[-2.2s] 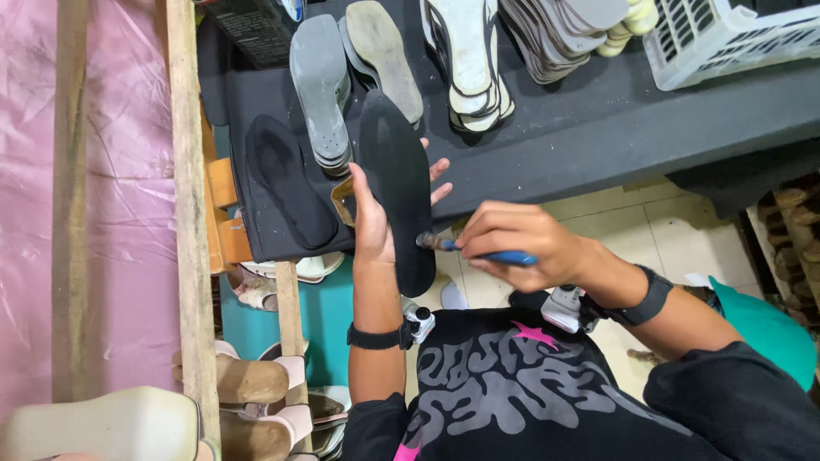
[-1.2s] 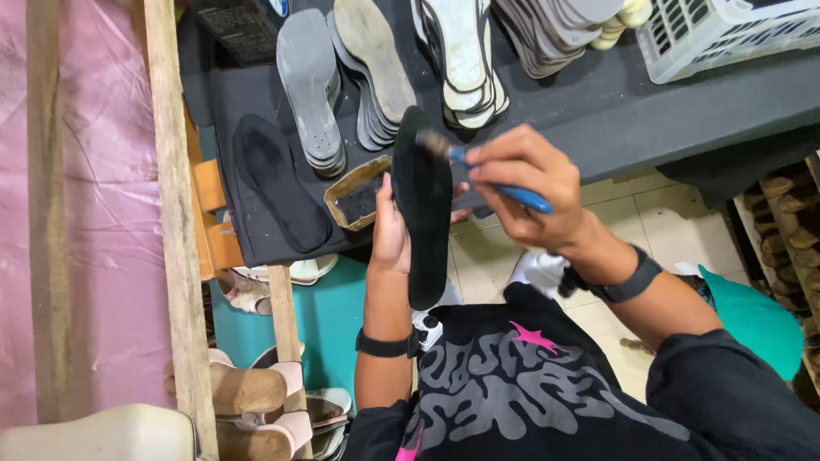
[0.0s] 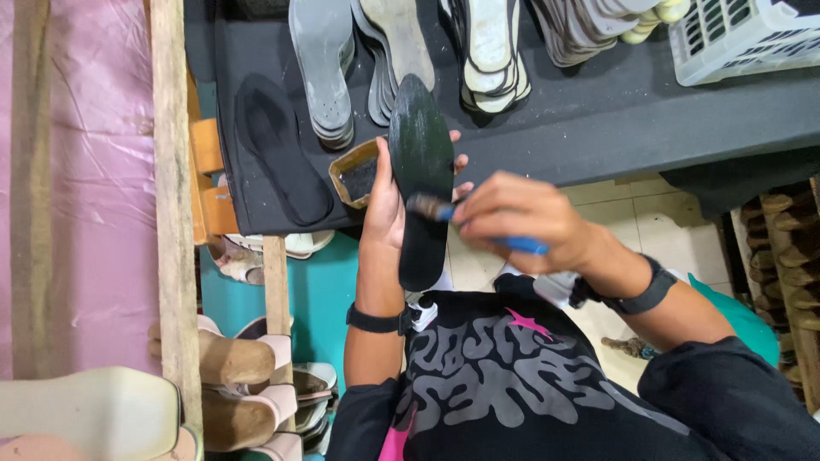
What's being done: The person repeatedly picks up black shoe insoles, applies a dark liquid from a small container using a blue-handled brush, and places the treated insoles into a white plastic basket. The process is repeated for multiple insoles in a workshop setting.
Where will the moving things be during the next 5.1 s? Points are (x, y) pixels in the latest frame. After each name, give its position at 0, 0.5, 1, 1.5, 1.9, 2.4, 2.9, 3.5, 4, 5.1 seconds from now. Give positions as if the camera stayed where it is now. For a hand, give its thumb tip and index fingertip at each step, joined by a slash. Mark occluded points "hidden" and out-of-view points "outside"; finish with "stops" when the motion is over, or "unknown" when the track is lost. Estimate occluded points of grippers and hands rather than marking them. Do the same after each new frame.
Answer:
black insole: (422, 182) (417, 167) (428, 141) (445, 137) (465, 120) (541, 132) (588, 122) (601, 118) (614, 122) (497, 131)
blue-handled brush: (477, 225) (442, 264) (450, 241) (502, 218) (515, 288) (642, 210) (732, 233) (743, 258) (771, 169) (648, 89)
left hand: (374, 141)/(436, 125) (374, 121)/(436, 113) (386, 91)/(449, 87) (403, 80)/(471, 77) (423, 60)/(496, 56) (502, 65)/(578, 58) (542, 63)/(624, 41) (558, 55)/(636, 26) (574, 58)/(648, 36) (439, 64)/(519, 50)
right hand: (477, 241)/(470, 234) (449, 291)/(436, 273) (459, 271)/(442, 253) (491, 230)/(493, 225) (523, 313)/(513, 302) (633, 223)/(648, 222) (716, 246)/(743, 239) (734, 269)/(753, 267) (762, 177)/(790, 169) (615, 98)/(631, 80)

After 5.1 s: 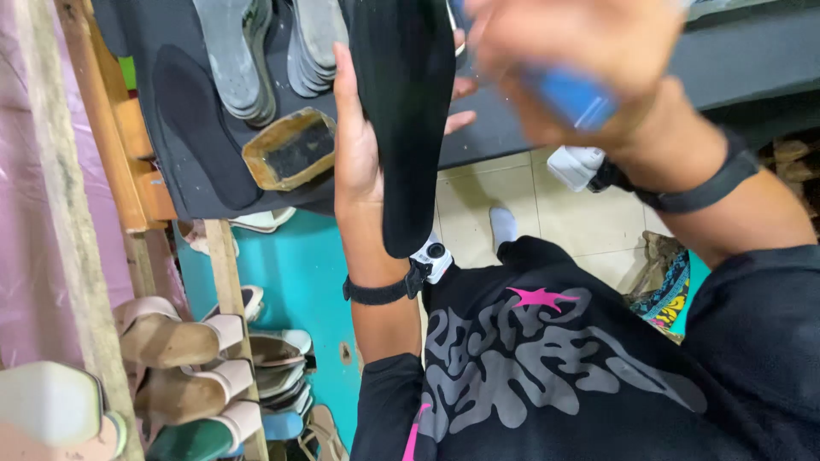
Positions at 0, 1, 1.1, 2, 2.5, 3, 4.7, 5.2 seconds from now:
black insole: (406, 109) (271, 131) (229, 138) (216, 191) (262, 166) (451, 106) hidden hidden
blue-handled brush: (528, 58) (392, 211) (391, 178) (350, 134) (346, 151) stops
left hand: (325, 41)/(419, 15) (195, 96)/(280, 71) (154, 115)/(238, 83) (155, 180)/(214, 142) (203, 144)/(265, 111) (405, 57)/(480, 44) outside outside
right hand: (485, 73)/(491, 53) (335, 223)/(331, 214) (337, 192)/(334, 184) (343, 176)/(311, 160) (357, 215)/(330, 174) (518, 140)/(519, 109) unknown

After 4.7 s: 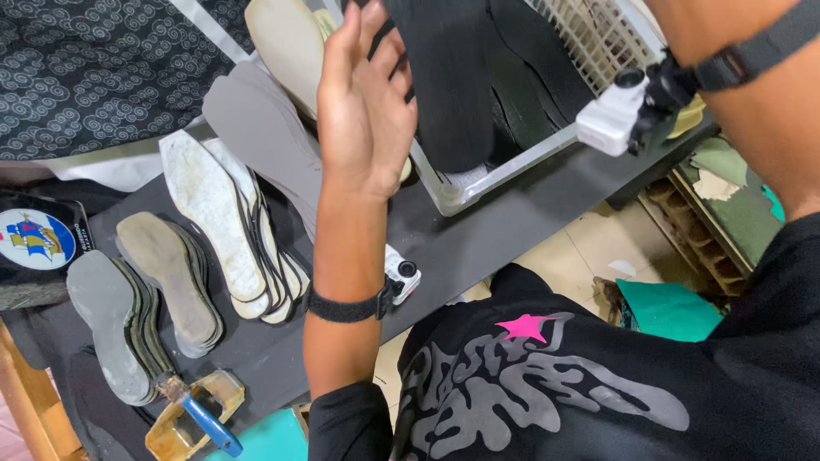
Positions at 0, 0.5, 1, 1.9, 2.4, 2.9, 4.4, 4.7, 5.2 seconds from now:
black insole: (100, 410) (100, 410) (100, 410) (100, 410) (100, 410) (100, 410) (80, 406) (80, 408) (93, 402)
left hand: (340, 25)/outside (349, 21)/outside (327, 34)/(343, 18) (307, 89)/(322, 76) (121, 454)/(147, 413) outside (100, 453)/outside (86, 459)/outside (100, 448)/outside

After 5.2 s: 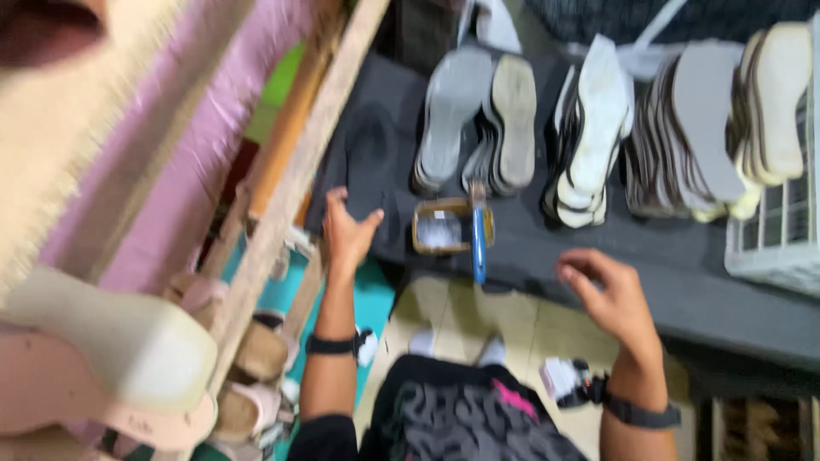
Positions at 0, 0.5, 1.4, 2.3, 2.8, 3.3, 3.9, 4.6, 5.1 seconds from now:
blue-handled brush: (478, 232) (478, 232) (477, 230) (474, 243) (526, 229) (511, 245) (577, 255) (689, 323) (809, 368)
black insole: (369, 173) (353, 185) (342, 227) (333, 239) (366, 226) (412, 231) (460, 248) (552, 274) (595, 304)
left hand: (378, 211)/(343, 190) (353, 209)/(340, 212) (335, 241)/(353, 217) (333, 250)/(340, 225) (347, 224)/(388, 213) (375, 215)/(438, 214) (446, 228)/(504, 227) (573, 266)/(614, 290) (642, 302)/(666, 325)
right hand: (565, 271)/(563, 260) (491, 266)/(476, 238) (470, 253)/(457, 237) (471, 244)/(470, 235) (524, 227)/(537, 216) (513, 245)/(519, 239) (610, 272)/(628, 268) (773, 388)/(801, 379) outside

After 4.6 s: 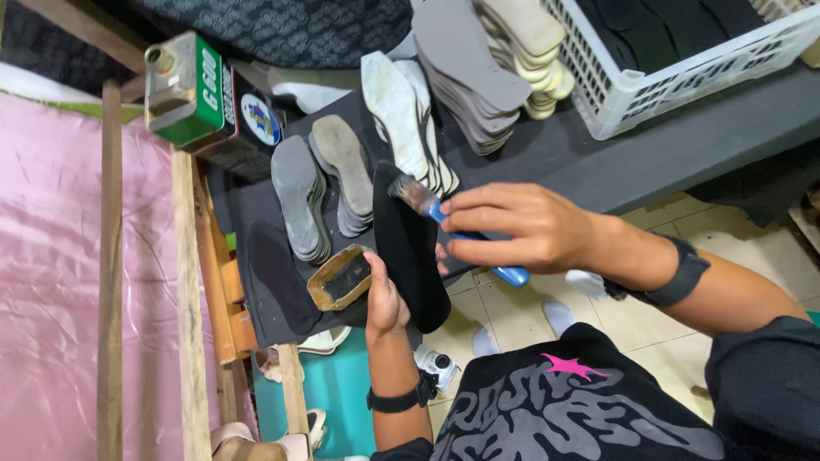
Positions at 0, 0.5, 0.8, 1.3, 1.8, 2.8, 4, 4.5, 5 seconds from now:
blue-handled brush: (459, 230) (619, 180) (620, 191) (641, 145) (639, 179) (644, 182) (558, 205) (567, 204) (564, 250)
black insole: (409, 248) (484, 238) (498, 223) (522, 223) (549, 230) (547, 237) (506, 217) (500, 214) (494, 220)
left hand: (366, 251)/(426, 236) (438, 234)/(500, 225) (451, 223)/(512, 209) (480, 218)/(526, 203) (511, 216)/(542, 201) (513, 222)/(536, 205) (462, 206)/(503, 188) (454, 203)/(503, 178) (449, 205)/(500, 180)
right hand: (473, 257)/(459, 244) (623, 212)/(620, 191) (629, 218)/(620, 202) (644, 169)/(644, 155) (649, 205)/(639, 193) (637, 199)/(644, 188) (566, 216)/(562, 210) (562, 224)/(564, 217) (570, 270)/(561, 266)

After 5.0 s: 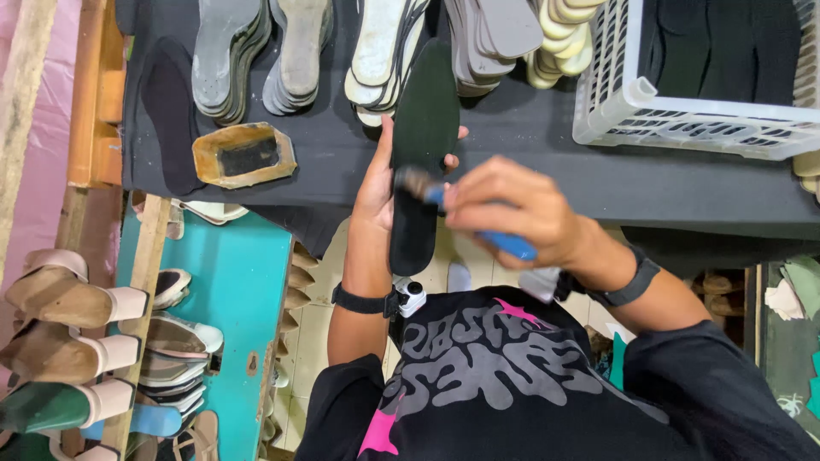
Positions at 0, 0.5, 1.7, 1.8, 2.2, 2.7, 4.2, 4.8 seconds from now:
blue-handled brush: (464, 214) (416, 268) (413, 285) (432, 286) (448, 230) (426, 265) (274, 219) (267, 190)
black insole: (422, 156) (398, 127) (375, 128) (375, 134) (381, 138) (357, 119) (257, 77) (258, 76)
left hand: (378, 114)/(449, 114) (352, 80)/(423, 79) (327, 76)/(407, 78) (324, 78)/(402, 77) (330, 83)/(408, 74) (303, 60)/(383, 51) (197, 6)/(276, 1) (208, 6)/(281, 4)
right hand: (461, 239)/(450, 230) (427, 284)/(408, 271) (424, 298)/(408, 291) (441, 303)/(425, 293) (446, 241)/(438, 237) (426, 287)/(413, 273) (269, 228)/(265, 217) (266, 189)/(262, 179)

